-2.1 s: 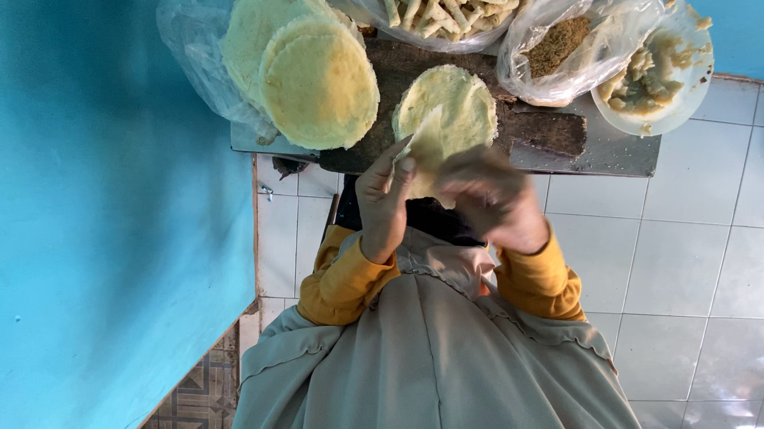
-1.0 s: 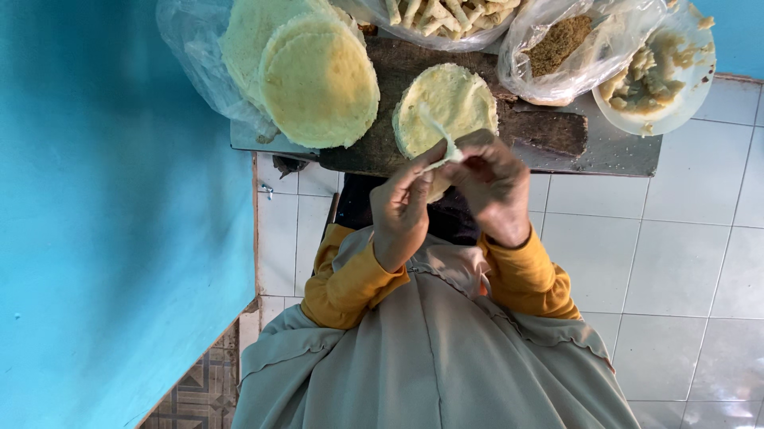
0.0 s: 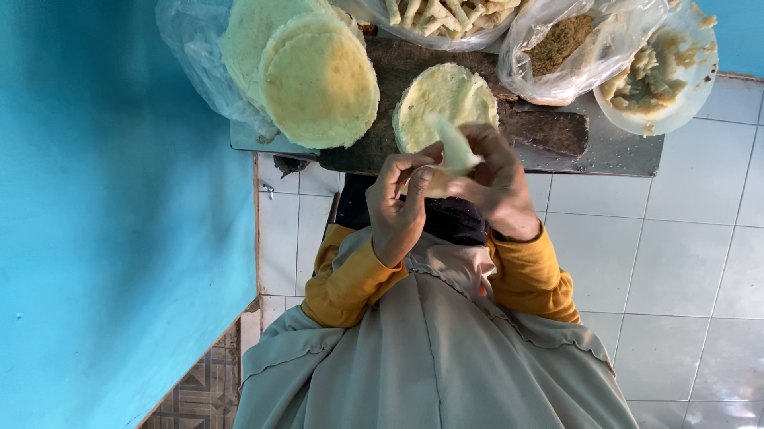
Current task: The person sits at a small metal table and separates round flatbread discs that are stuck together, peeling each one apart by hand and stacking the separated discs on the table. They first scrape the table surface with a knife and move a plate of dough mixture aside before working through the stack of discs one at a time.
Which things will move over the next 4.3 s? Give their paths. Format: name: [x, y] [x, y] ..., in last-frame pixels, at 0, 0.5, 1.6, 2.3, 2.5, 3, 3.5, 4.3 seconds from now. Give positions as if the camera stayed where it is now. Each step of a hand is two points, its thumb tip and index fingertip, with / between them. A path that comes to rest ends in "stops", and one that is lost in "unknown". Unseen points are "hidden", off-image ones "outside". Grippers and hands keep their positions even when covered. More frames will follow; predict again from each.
thin round flatbread disc: [454, 153] [448, 161] [460, 158] [472, 174] [489, 166] [532, 153] [475, 164] [441, 123]
thin round flatbread disc: [437, 174] [429, 175] [427, 166] [415, 179] [409, 171] [354, 181] [410, 158] hidden
left hand: [422, 173]/[424, 166] [436, 177]/[424, 152] [436, 175]/[429, 158] [398, 159]/[391, 158] [378, 156]/[372, 149] [351, 154]/[343, 128] [443, 169]/[443, 162] [405, 137]/[418, 134]
right hand: [453, 175]/[461, 142] [465, 164]/[464, 156] [484, 149]/[490, 147] [488, 155]/[489, 150] [519, 140]/[515, 135] [549, 143]/[543, 128] [500, 171]/[483, 141] [469, 154]/[470, 149]

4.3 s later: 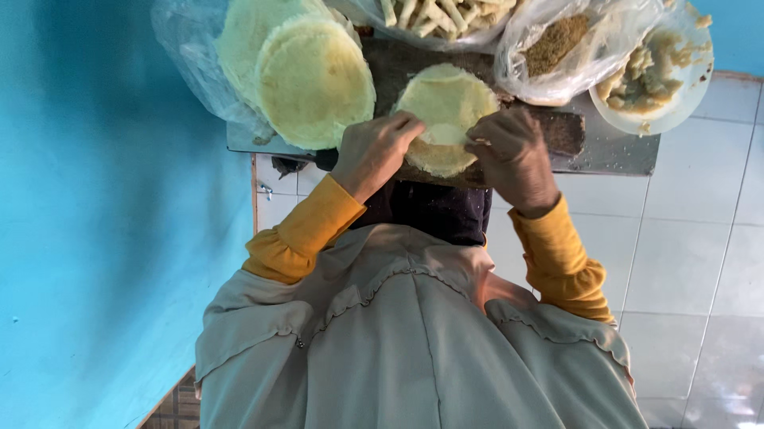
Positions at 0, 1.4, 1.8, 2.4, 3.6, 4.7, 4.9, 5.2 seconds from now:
thin round flatbread disc: hidden [437, 166] [447, 156] [448, 119] [451, 121] [438, 120] stops
left hand: [408, 128]/[421, 125] [433, 163]/[437, 111] [425, 148]/[426, 118] [416, 107]/[424, 81] [431, 101]/[447, 80] [432, 179]/[441, 166] [431, 181]/[443, 170] [438, 181]/[447, 166]
right hand: [474, 143]/[475, 138] [471, 164]/[476, 151] [489, 145]/[497, 133] [474, 106]/[475, 95] [490, 115]/[502, 94] [468, 84]/[472, 74] [475, 79]/[481, 78] [483, 69]/[486, 73]

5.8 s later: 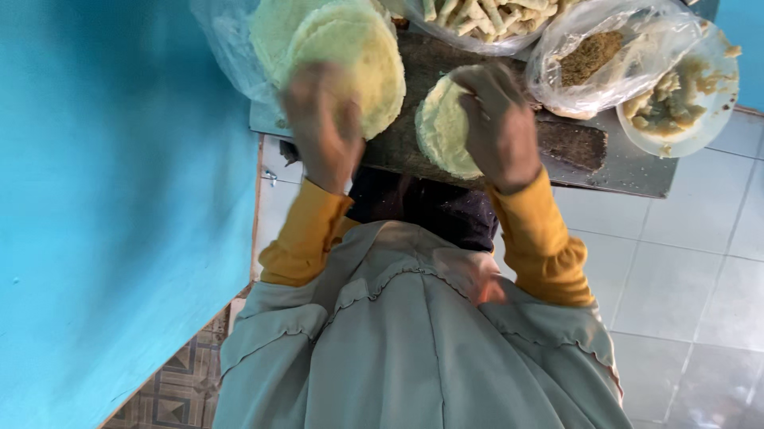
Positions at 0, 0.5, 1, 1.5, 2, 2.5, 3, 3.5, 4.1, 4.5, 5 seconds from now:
small stack of flatbread discs: [346, 74] [347, 70] [417, 111] [444, 126] [438, 144] [421, 149] [346, 137] [281, 138] [306, 141] [318, 142] [386, 142]
thin round flatbread disc: hidden hidden hidden [472, 143] [476, 149] [475, 142] [570, 135] [582, 43] [470, 120] stops
left hand: [359, 102]/[337, 74] [346, 75]/[304, 12] [374, 106]/[375, 125] [425, 154]/[428, 153] [422, 152]/[417, 132] [401, 151]/[404, 148] [301, 160]/[298, 131] [240, 160]/[246, 130] [269, 157]/[269, 130] [281, 155]/[280, 128] [335, 145]/[360, 119]
right hand: [463, 97]/[458, 77] [376, 67]/[386, 33] [445, 74]/[453, 43] [469, 158]/[474, 152] [482, 140]/[474, 122] [477, 155]/[482, 138] [608, 116]/[600, 101] [561, 67]/[555, 79] [477, 164]/[460, 149] [459, 177]/[451, 157] [497, 150]/[495, 124]

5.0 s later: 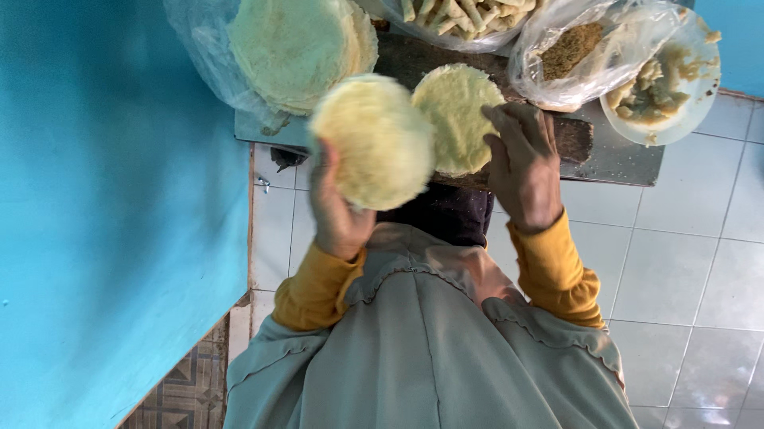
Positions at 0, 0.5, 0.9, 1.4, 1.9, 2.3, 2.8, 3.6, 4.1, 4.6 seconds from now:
small stack of flatbread discs: [371, 142] [429, 139] [454, 187] [468, 137] [444, 131] [440, 136] [441, 138] [442, 145] [446, 157] [445, 162]
left hand: [322, 147]/[346, 119] [384, 152]/[428, 138] [379, 140]/[436, 143] [421, 191]/[429, 160] [434, 195]/[448, 164] [440, 196]/[448, 165] [443, 197]/[446, 157] [433, 191]/[436, 155] [441, 201]/[442, 155] [434, 204]/[438, 161]
right hand: [485, 145]/[482, 119] [439, 192]/[439, 177] [488, 143]/[493, 129] [529, 113]/[526, 103] [451, 190]/[457, 180] [460, 183]/[461, 172] [454, 187]/[460, 176] [456, 190]/[459, 171] [476, 176]/[481, 174] [446, 188]/[467, 178]

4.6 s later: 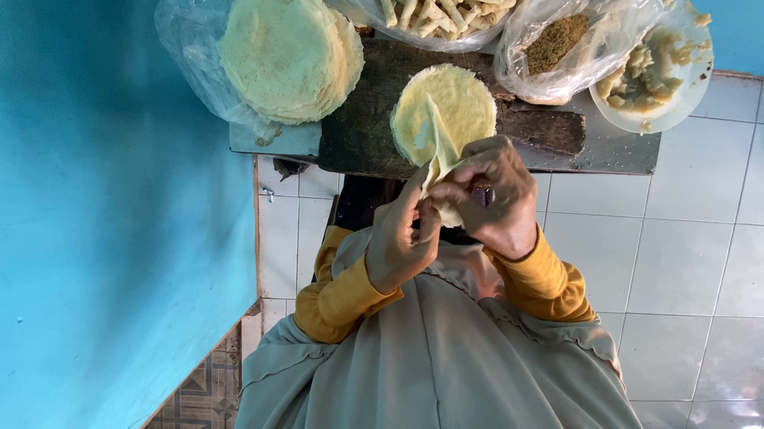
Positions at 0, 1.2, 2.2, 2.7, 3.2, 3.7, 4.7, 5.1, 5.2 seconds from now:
small stack of flatbread discs: [438, 160] [430, 171] [425, 181] [422, 177] [424, 187] [394, 170] [325, 73] stops
thin round flatbread disc: [450, 164] [443, 167] [454, 165] [452, 165] [467, 162] [495, 156] [501, 107] [479, 128] [468, 115]
left hand: [431, 201]/[431, 159] [418, 205]/[410, 183] [419, 194]/[406, 167] [418, 185]/[407, 159] [424, 181]/[414, 161] [354, 180]/[354, 155] [297, 38]/[282, 9] [458, 103]/[453, 92] [458, 83]/[453, 78]
right hand: [441, 185]/[460, 174] [432, 188]/[453, 176] [472, 165]/[466, 155] [466, 167]/[456, 136] [463, 166]/[468, 151] [529, 133]/[530, 126] [515, 81]/[507, 89] [494, 121]/[492, 98] [498, 106]/[502, 92]

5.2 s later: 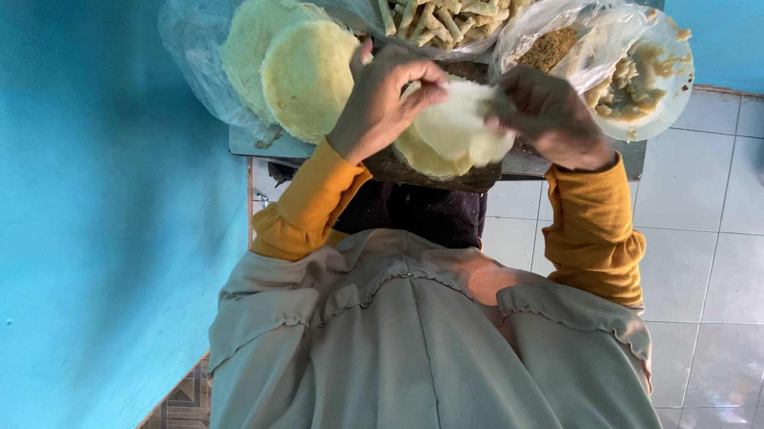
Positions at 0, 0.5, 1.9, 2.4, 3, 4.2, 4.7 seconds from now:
small stack of flatbread discs: [318, 82] [318, 82] [318, 82] [328, 76] [446, 94] [432, 125] [427, 143]
thin round flatbread disc: [462, 123] [460, 89] [459, 102] stops
left hand: [453, 92]/[448, 88] [414, 143]/[417, 147] [342, 79]/[322, 48] [316, 41]/[290, 29] [399, 114]/[394, 62] [424, 166]/[406, 103] [417, 163]/[402, 115]
right hand: [491, 115]/[494, 102] [464, 149]/[458, 143] [484, 97]/[485, 82] [422, 99]/[422, 71] [490, 64]/[493, 54] [431, 177]/[453, 141] [451, 154]/[448, 145]

